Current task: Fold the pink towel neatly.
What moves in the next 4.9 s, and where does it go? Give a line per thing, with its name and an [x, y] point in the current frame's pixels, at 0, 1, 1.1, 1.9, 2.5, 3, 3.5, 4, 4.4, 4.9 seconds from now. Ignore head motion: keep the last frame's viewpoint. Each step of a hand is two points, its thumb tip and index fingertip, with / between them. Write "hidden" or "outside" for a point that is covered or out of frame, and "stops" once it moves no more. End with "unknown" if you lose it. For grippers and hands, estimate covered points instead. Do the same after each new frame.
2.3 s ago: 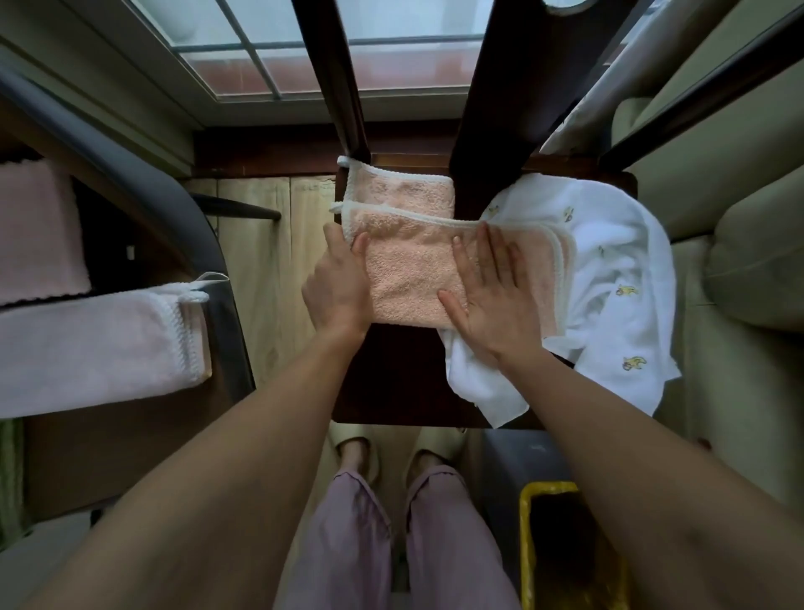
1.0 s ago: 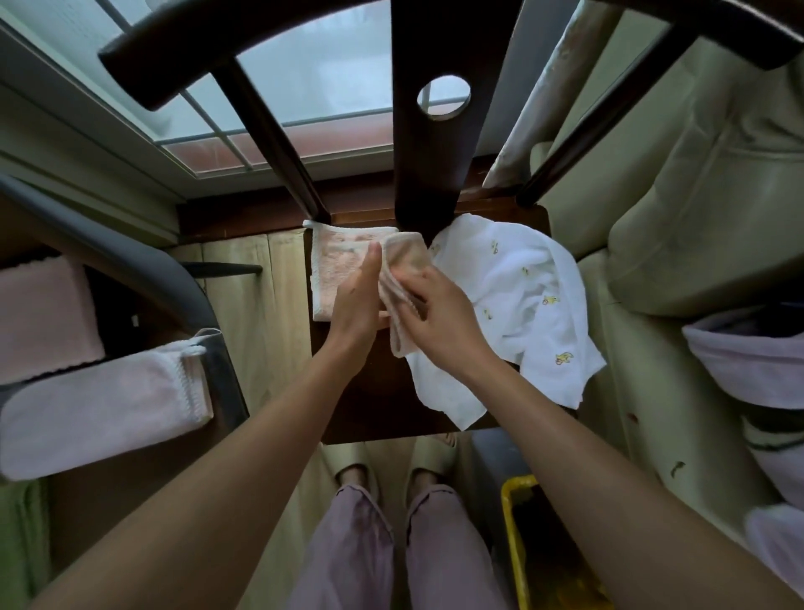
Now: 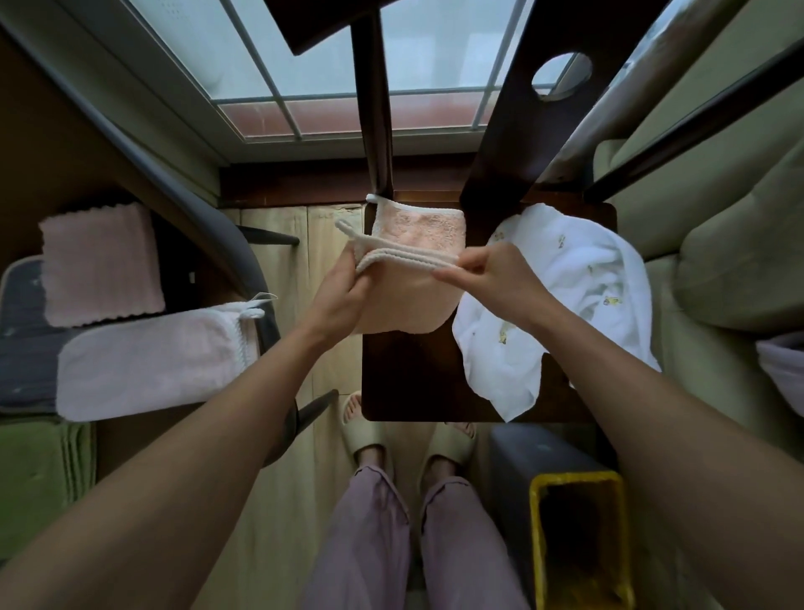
pink towel with white trim: [404, 287] [399, 291] [400, 290] [428, 290] [425, 319] [431, 302] [416, 247] [414, 251] [415, 252] [405, 260]
left hand: [380, 261]/[386, 243] [369, 264]/[380, 277] [368, 275]/[375, 282] [410, 251]/[444, 261] [398, 271]/[391, 272] [401, 271]/[413, 292] [385, 207]/[375, 217] [382, 218]/[365, 201] [410, 256]/[395, 213] [467, 338]/[479, 324]
right hand: [430, 270]/[454, 289] [441, 292]/[415, 266] [452, 292]/[421, 266] [425, 254]/[423, 256] [455, 292]/[451, 280] [467, 266]/[471, 269] [447, 222]/[454, 222] [446, 234]/[460, 198] [424, 251]/[443, 213] [535, 349]/[539, 338]

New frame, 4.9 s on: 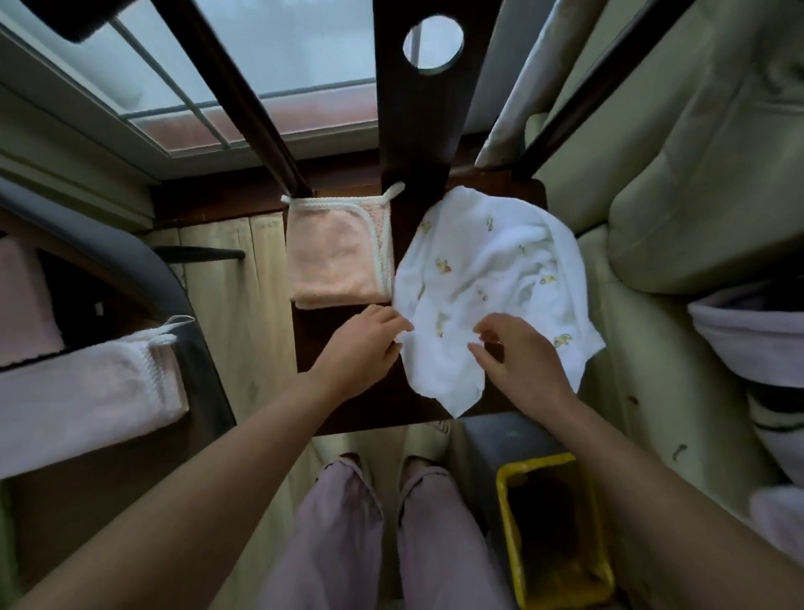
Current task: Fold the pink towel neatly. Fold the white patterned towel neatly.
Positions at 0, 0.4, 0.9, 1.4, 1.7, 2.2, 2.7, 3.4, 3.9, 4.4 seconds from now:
white patterned towel: [492, 283] [493, 291] [497, 338] outside hidden hidden hidden hidden hidden outside
left hand: [401, 341]/[414, 323] [413, 370]/[423, 338] [455, 315]/[445, 322] unknown
right hand: [470, 343]/[475, 331] [469, 387]/[455, 358] [519, 356]/[521, 334] unknown

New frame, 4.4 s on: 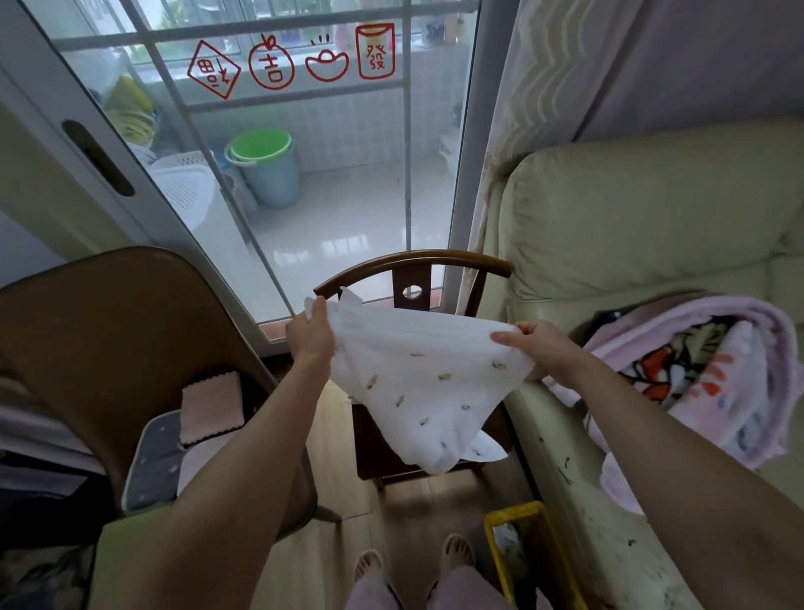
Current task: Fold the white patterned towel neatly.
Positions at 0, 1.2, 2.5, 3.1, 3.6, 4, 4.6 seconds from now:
white patterned towel: [425, 377] [466, 298] [445, 241] [431, 400] [424, 395] [421, 394] [416, 406]
left hand: [318, 296]/[320, 312] [358, 205]/[371, 237] [341, 154]/[357, 185] [356, 378]/[360, 399] [369, 352]/[374, 370] [380, 330]/[381, 339] [375, 356]/[371, 360]
right hand: [491, 334]/[496, 343] [566, 213]/[551, 233] [555, 158]/[542, 173] [508, 379]/[514, 374] [487, 366]/[487, 370] [468, 350]/[471, 348] [424, 358]/[424, 350]

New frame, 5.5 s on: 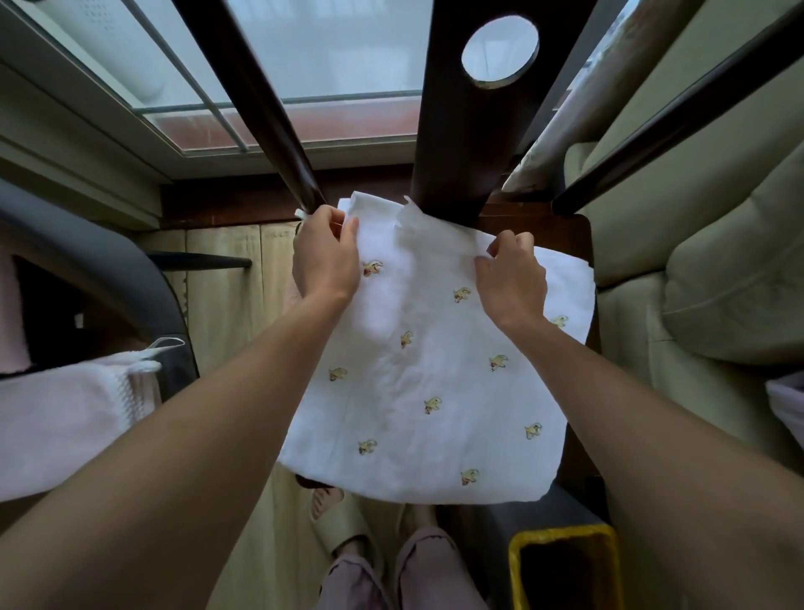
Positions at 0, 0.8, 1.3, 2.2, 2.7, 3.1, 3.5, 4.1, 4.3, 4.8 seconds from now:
white patterned towel: [433, 352] [432, 341] [436, 351] [438, 349] [444, 350] [436, 348] [446, 356] [434, 358] [438, 369] [614, 402]
left hand: [348, 212]/[349, 224] [326, 347]/[329, 369] [292, 433]/[285, 438] [490, 373]/[501, 304] [488, 372]/[501, 306] [478, 397]/[489, 335] [367, 507]/[399, 448] [325, 465]/[371, 440] [320, 450]/[332, 446] [404, 394]/[391, 367]
right hand: [483, 251]/[491, 247] [438, 317]/[442, 288] [393, 403]/[419, 354] [554, 325]/[563, 326] [538, 397]/[556, 392] [541, 495]/[554, 496] [443, 541]/[452, 481] [464, 489]/[453, 457] [508, 493]/[491, 468] outside/[801, 411]

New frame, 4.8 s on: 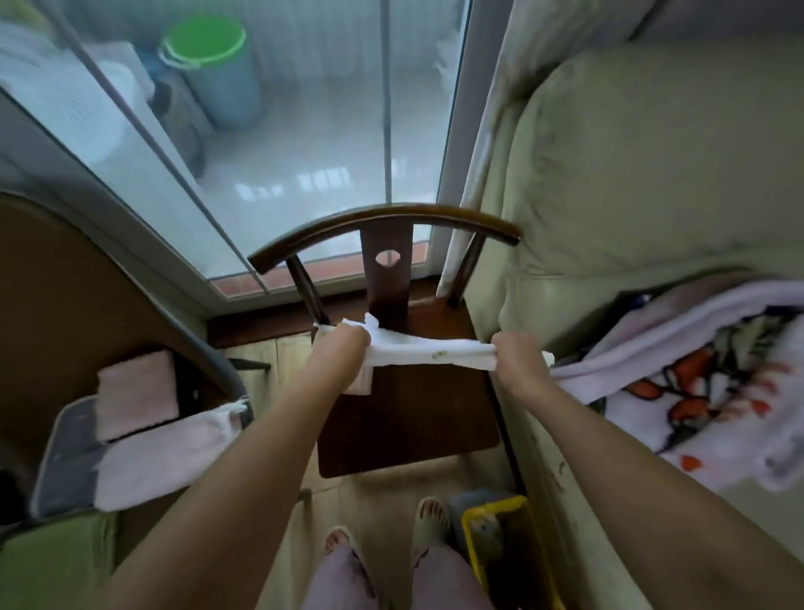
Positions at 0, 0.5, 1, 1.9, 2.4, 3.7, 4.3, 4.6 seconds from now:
white patterned towel: [427, 350] [439, 302] [439, 357] [429, 409] [429, 406] [392, 396] [400, 395] [401, 394]
left hand: [360, 349]/[357, 349] [363, 257]/[368, 257] [383, 368]/[368, 388] [396, 367]/[389, 372] [389, 357]/[385, 362] [351, 368]/[341, 356] [416, 392]/[400, 359] [420, 393]/[407, 366]
right hand: [503, 352]/[496, 349] [543, 247]/[528, 256] [516, 360]/[515, 368] [480, 377]/[480, 385] [476, 380]/[474, 372] [397, 374]/[394, 354] [467, 349]/[473, 353] [426, 382]/[429, 357]

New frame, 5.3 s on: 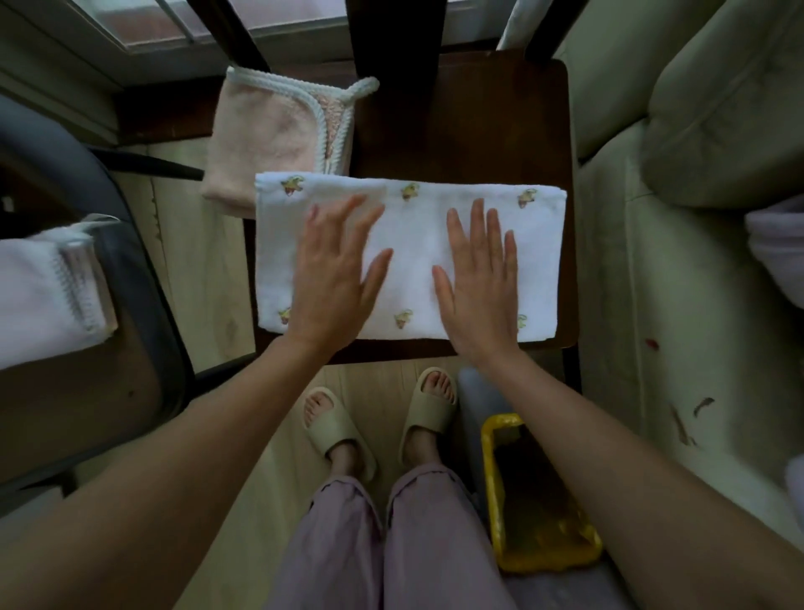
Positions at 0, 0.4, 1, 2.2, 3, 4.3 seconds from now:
white patterned towel: [410, 258] [414, 252] [396, 253] [494, 258] [517, 254] [499, 266]
left hand: [388, 246]/[371, 201] [272, 205]/[276, 223] [255, 204]/[281, 214] [465, 182]/[456, 179] [479, 192]/[460, 190] [449, 213]/[447, 219]
right hand: [437, 262]/[459, 210] [387, 249]/[406, 200] [368, 254]/[379, 205] [513, 202]/[520, 198] [527, 192]/[535, 146] [483, 226]/[495, 176]

